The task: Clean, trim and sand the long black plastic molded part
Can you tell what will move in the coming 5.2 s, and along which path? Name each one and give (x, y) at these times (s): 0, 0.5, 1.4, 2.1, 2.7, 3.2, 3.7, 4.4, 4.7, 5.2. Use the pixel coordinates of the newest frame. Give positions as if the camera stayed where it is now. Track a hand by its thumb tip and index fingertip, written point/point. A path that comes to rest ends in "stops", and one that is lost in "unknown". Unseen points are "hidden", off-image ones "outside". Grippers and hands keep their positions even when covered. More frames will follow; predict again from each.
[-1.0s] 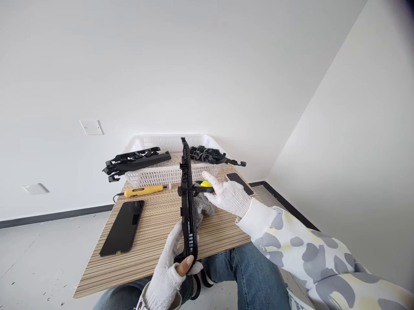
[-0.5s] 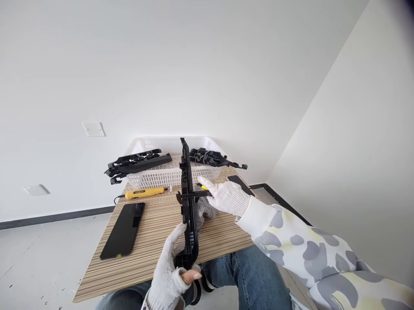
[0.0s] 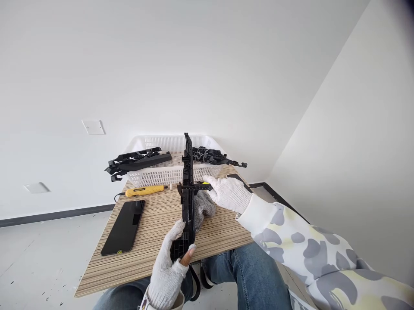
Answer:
long black plastic molded part: (188, 200) (188, 191) (186, 190) (187, 189) (187, 188) (188, 187) (188, 177) (189, 167) stops
black caliper: (202, 187) (200, 193) (201, 200) (237, 203) (211, 197) (221, 200) stops
yellow utility knife: (207, 183) (207, 183) (207, 183) (207, 183) (207, 183) (214, 185) (237, 191) (224, 204) (223, 203) (220, 208)
gray knitted cloth: (204, 205) (204, 205) (204, 205) (204, 205) (192, 203) (193, 198) stops
left hand: (192, 244)/(182, 224) (186, 239)/(177, 223) (186, 241)/(178, 229) (185, 236)/(178, 227) (187, 236)/(178, 226) (187, 234)/(176, 227) (184, 218)/(177, 222) (180, 213)/(187, 206) (180, 214)/(186, 205) (186, 218)/(185, 205)
right hand: (209, 189)/(205, 177) (209, 194)/(206, 176) (208, 202)/(205, 193) (243, 209)/(239, 199) (213, 201)/(207, 189) (214, 191)/(215, 182) (230, 205)/(224, 198) (218, 222)/(213, 221) (219, 224)/(214, 220) (219, 225)/(215, 223)

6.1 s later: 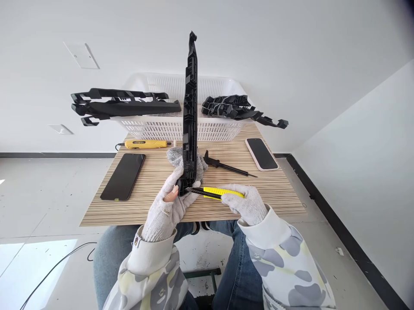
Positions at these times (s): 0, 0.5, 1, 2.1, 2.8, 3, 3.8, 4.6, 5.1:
yellow utility knife: (217, 193) (219, 191) (217, 191) (218, 195) (219, 187) stops
right hand: (219, 195)/(214, 191) (222, 194)/(216, 191) (223, 191)/(217, 190) (224, 194)/(219, 192) (226, 186)/(221, 189) (226, 186)/(221, 188) (226, 186)/(220, 187) (225, 188)/(220, 187) (218, 192)/(216, 184)

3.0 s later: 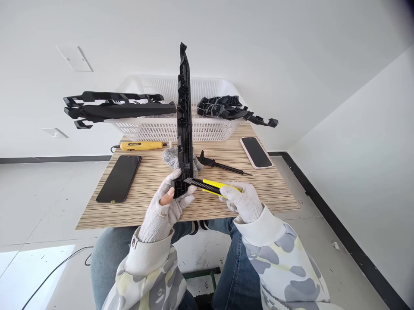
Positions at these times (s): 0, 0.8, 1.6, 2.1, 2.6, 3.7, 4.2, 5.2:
long black plastic molded part: (185, 121) (184, 121) (184, 122) (184, 121) (184, 120) (184, 123) (184, 123) (181, 134)
yellow utility knife: (214, 187) (215, 184) (215, 184) (214, 186) (208, 192) (208, 194) (206, 192) (201, 183)
left hand: (175, 186)/(178, 172) (173, 187)/(177, 172) (174, 188)/(177, 172) (173, 187)/(177, 172) (172, 187)/(176, 174) (175, 188)/(176, 181) (176, 187)/(177, 181) (164, 180)/(165, 180)
right hand: (221, 185)/(216, 187) (220, 185)/(216, 187) (220, 187)/(215, 186) (213, 191)/(211, 183) (212, 199)/(206, 187) (212, 201)/(216, 200) (211, 200)/(214, 198) (205, 190)/(209, 188)

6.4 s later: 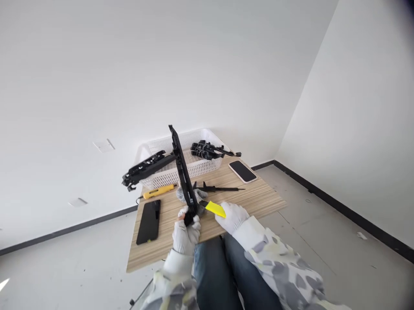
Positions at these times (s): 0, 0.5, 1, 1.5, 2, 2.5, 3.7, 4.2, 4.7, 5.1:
long black plastic molded part: (184, 175) (176, 179) (176, 179) (175, 177) (183, 178) (181, 176) (181, 172) stops
yellow utility knife: (213, 208) (210, 202) (214, 206) (216, 205) (220, 209) (216, 207) (217, 204) (217, 204) (220, 199) (213, 200)
left hand: (186, 210)/(184, 211) (181, 215)/(180, 215) (184, 213)/(184, 211) (188, 210)/(187, 209) (188, 209)/(193, 213) (197, 208)/(189, 213) (192, 203)/(189, 206) (190, 205)/(188, 207) (198, 205)/(191, 206) (204, 214)/(196, 206)
right hand: (218, 212)/(222, 211) (214, 209)/(219, 209) (216, 211)/(222, 211) (221, 211)/(221, 204) (223, 212)/(227, 215) (221, 211)/(223, 213) (221, 209)/(225, 211) (221, 209)/(223, 210) (217, 204)/(216, 202) (211, 202)/(212, 203)

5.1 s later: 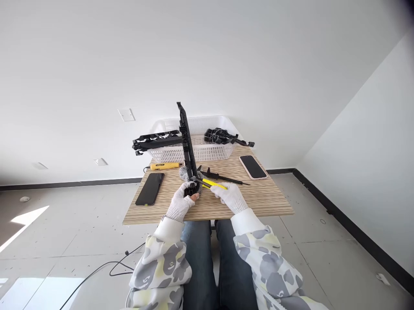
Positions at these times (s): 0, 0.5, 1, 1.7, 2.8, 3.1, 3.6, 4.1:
long black plastic molded part: (188, 149) (186, 150) (183, 150) (192, 149) (195, 150) (197, 151) (198, 151) (199, 146)
yellow utility knife: (213, 184) (210, 192) (214, 185) (218, 183) (217, 187) stops
left hand: (200, 194)/(194, 186) (198, 198)/(194, 186) (200, 199)/(195, 185) (194, 202)/(193, 186) (196, 193)/(190, 191) (187, 183)/(187, 190) (180, 183)/(192, 188) (199, 195)/(195, 188)
right hand: (210, 185)/(211, 187) (208, 193)/(211, 193) (212, 188)/(215, 190) (214, 187)/(217, 191) (216, 188)/(218, 192) (214, 192)/(216, 193) stops

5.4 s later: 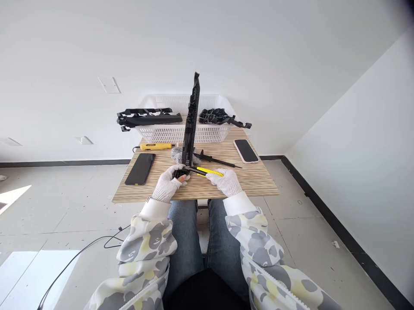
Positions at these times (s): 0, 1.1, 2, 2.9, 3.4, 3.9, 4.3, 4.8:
yellow utility knife: (207, 172) (208, 169) (201, 176) (200, 175) (200, 175) (200, 176) (200, 176) (201, 185)
left hand: (190, 175)/(184, 168) (188, 175)/(181, 168) (189, 177)/(183, 169) (189, 177)/(181, 170) (188, 177)/(181, 170) (188, 176)/(182, 171) (188, 176)/(181, 172) (185, 175)/(179, 177)
right hand: (205, 175)/(207, 178) (206, 172)/(205, 173) (194, 182)/(206, 180) (193, 180)/(205, 179) (193, 180)/(206, 179) (193, 181)/(206, 179) (193, 181)/(206, 180) (194, 188)/(209, 188)

